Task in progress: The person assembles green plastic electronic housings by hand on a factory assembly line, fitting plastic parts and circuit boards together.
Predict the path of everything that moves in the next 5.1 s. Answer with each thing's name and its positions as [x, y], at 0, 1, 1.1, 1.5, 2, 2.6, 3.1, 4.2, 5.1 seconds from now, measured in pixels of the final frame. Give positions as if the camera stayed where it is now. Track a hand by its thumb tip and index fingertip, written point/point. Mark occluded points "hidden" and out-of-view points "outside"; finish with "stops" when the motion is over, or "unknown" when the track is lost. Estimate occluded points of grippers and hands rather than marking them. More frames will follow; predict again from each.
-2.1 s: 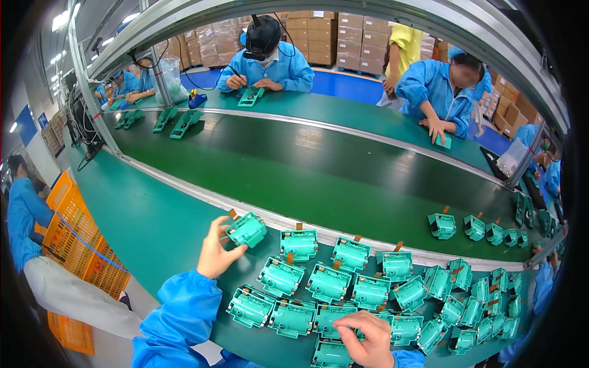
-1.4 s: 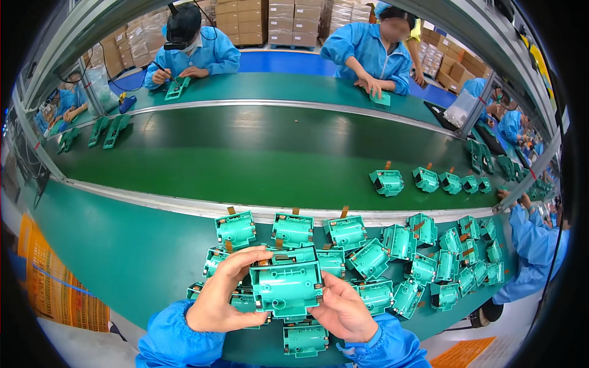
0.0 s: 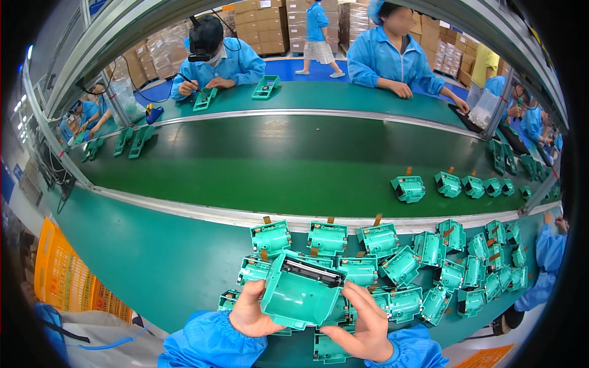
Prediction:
green plastic housing: [302, 291] [156, 254] stops
green plastic housing: [230, 302] [237, 312] [226, 314] [301, 301] [325, 291] [329, 286] [313, 286] [172, 256] [167, 255]
green plastic housing: [408, 189] [408, 189] [408, 189] [408, 189] [408, 189] [408, 189] [408, 189] [408, 189] [378, 187]
left hand: [260, 280]/[302, 274] [237, 338]/[225, 292] [229, 338]/[213, 294] [298, 330]/[284, 282] [326, 326]/[313, 269] [332, 324]/[306, 268] [297, 292]/[308, 266] [180, 266]/[157, 246] [372, 209]/[365, 181]
right hand: [319, 331]/[343, 287] [337, 317]/[338, 308] [337, 318]/[337, 309] [343, 311]/[332, 282] [353, 300]/[342, 278] [332, 314]/[341, 288] [347, 310]/[343, 290] [348, 312]/[344, 303] [337, 313]/[332, 306]

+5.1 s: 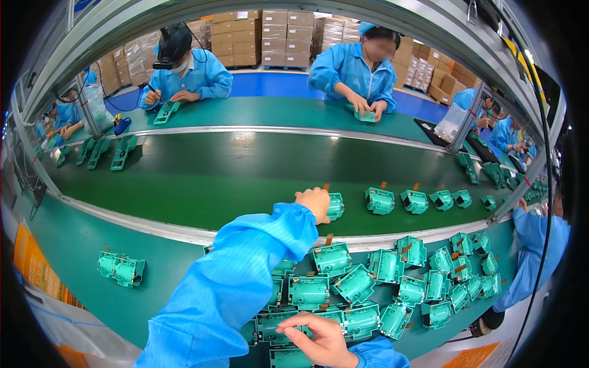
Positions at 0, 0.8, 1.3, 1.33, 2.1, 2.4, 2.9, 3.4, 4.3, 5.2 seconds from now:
green plastic housing: [331, 205] [271, 310] [273, 303] [271, 303] [250, 310] [145, 272] [136, 265] stops
green plastic housing: [212, 290] [212, 290] [212, 290] [212, 290] [212, 290] [212, 290] [212, 290] [192, 290] [276, 302] [247, 303]
left hand: [329, 226]/[321, 198] [267, 334]/[262, 287] [271, 327]/[267, 281] [267, 325]/[264, 281] [216, 309]/[258, 292] [168, 294]/[144, 261] [154, 273]/[134, 249] [197, 313]/[188, 274] [276, 328]/[270, 290] [222, 288]/[267, 288]
right hand: [289, 330]/[283, 323] [305, 314]/[293, 300] [300, 323]/[293, 305] [300, 325]/[293, 306] [283, 342]/[304, 296] [303, 330]/[306, 306] [297, 335]/[290, 319] [290, 331]/[288, 324] [293, 325]/[288, 305] [274, 346]/[284, 308]

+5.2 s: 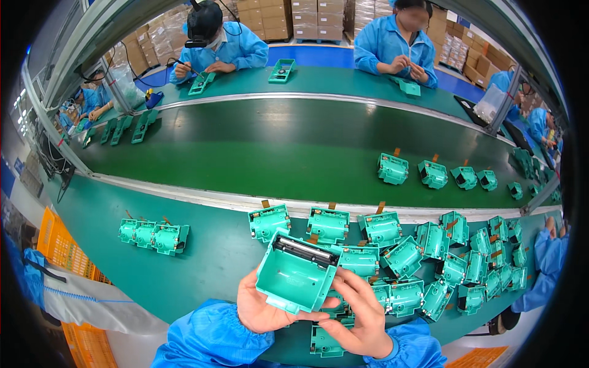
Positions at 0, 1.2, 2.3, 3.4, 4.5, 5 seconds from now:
green plastic housing: [296, 274] [189, 244] stops
green plastic housing: [269, 222] [269, 222] [321, 281] [318, 286] hidden hidden
green plastic housing: [392, 168] [392, 168] [392, 168] [392, 168] [392, 168] [344, 181]
left hand: [266, 258]/[316, 258] [269, 249]/[248, 203] [316, 313]/[318, 261] [266, 283]/[310, 269] [337, 192]/[345, 148] [316, 214]/[328, 165]
right hand: [319, 323]/[334, 281] [326, 316]/[325, 300] [351, 289]/[341, 260] [322, 324]/[358, 281] [341, 309]/[344, 295] [361, 286]/[372, 256]

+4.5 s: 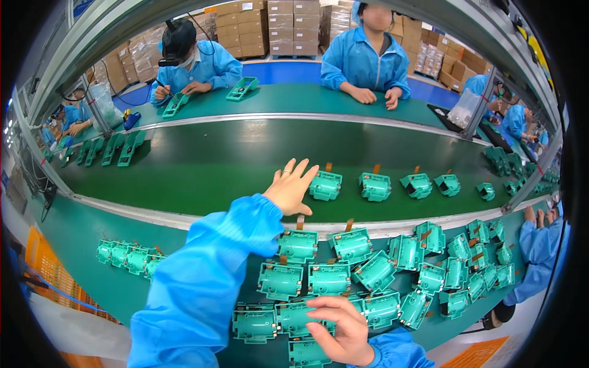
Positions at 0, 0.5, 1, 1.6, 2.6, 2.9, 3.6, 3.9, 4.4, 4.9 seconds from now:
green plastic housing: [106, 251] [106, 251] [106, 251] [106, 251] [106, 251] [106, 251] [106, 251] [100, 247] [90, 247] hidden
green plastic housing: [121, 255] [121, 255] [121, 255] [121, 255] [121, 255] [121, 255] [121, 255] [111, 250] [99, 248] hidden
green plastic housing: [138, 261] [138, 261] [138, 261] [138, 261] [138, 261] [138, 261] [138, 261] [126, 254] [110, 251] hidden
green plastic housing: [156, 267] [156, 267] [156, 267] [156, 267] [156, 267] [156, 267] [156, 267] [145, 260] [123, 255] [123, 255]
green plastic housing: hidden hidden [194, 266] [194, 266] [194, 266] [194, 266] [194, 266] [168, 251] [141, 248] [141, 248]
green plastic housing: [325, 185] [302, 207] [314, 295] [305, 294] [284, 288] [246, 274] [234, 278] [199, 264] [164, 252] [164, 252]
green plastic housing: [280, 280] [280, 280] [280, 280] [280, 280] [280, 280] [280, 280] [280, 280] [280, 280] [281, 281] [281, 296]
left hand: [308, 212]/[313, 168] [284, 236]/[293, 189] [301, 331]/[294, 276] [296, 319]/[288, 281] [254, 277]/[304, 280] [216, 283]/[240, 256] [244, 291]/[229, 264] [202, 276]/[187, 250] [274, 302]/[278, 261] [277, 324]/[275, 274]
right hand: [313, 325]/[313, 312] [330, 304]/[341, 274] [328, 310]/[321, 291] [322, 316]/[311, 303] [298, 335]/[326, 286] [304, 331]/[323, 288] [306, 329]/[307, 312] [307, 329]/[307, 314] [314, 320]/[314, 307] [316, 307]/[318, 272]

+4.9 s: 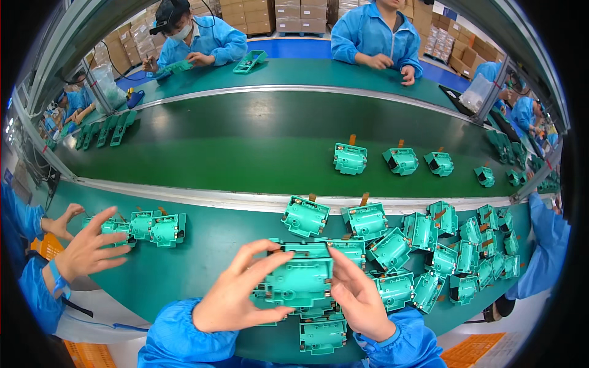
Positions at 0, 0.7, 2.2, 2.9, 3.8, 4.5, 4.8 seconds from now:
green plastic housing: [296, 277] [310, 276] [311, 271] [289, 279] [151, 236] [147, 231] [147, 231]
green plastic housing: [306, 216] [306, 216] [306, 216] [306, 216] [306, 216] [301, 227] [299, 235]
left hand: [288, 307]/[286, 251] [301, 313]/[293, 251] [303, 298]/[279, 251] [268, 283]/[296, 258] [161, 243]/[142, 223] [295, 251]/[308, 208] [295, 190]/[293, 145]
right hand: [329, 288]/[332, 249] [347, 281]/[333, 251] [339, 293]/[335, 278] [323, 307]/[337, 262] [329, 309]/[330, 282] [342, 297]/[343, 278] [338, 298]/[337, 281]

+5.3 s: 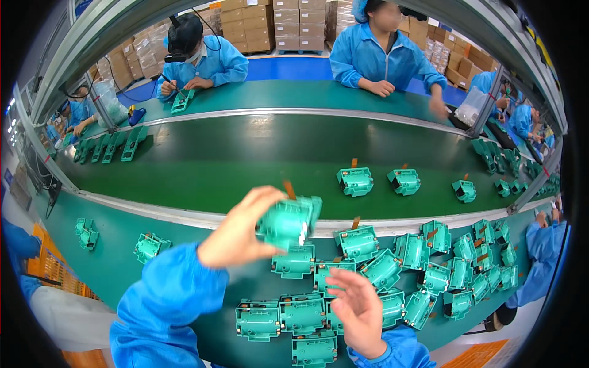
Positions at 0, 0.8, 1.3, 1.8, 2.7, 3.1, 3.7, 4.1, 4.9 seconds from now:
green plastic housing: [288, 222] [301, 297] [300, 295] [279, 286] [198, 264] [168, 258] stops
green plastic housing: [259, 320] [259, 320] [259, 320] [259, 320] [259, 320] [259, 320] [289, 314] [307, 292] [284, 300]
left hand: [282, 249]/[286, 197] [297, 319]/[279, 268] [299, 327]/[273, 274] [263, 298]/[281, 266] [210, 280]/[197, 252] [227, 324]/[211, 279] [277, 340]/[269, 283] [305, 324]/[297, 274] [243, 289]/[290, 280]
right hand: [333, 301]/[339, 272] [338, 298]/[318, 277] [334, 306]/[318, 281] [318, 333]/[327, 292] [311, 326]/[321, 297] [315, 319]/[321, 297] [312, 322]/[305, 292] [320, 312]/[327, 286] [292, 342]/[329, 279]

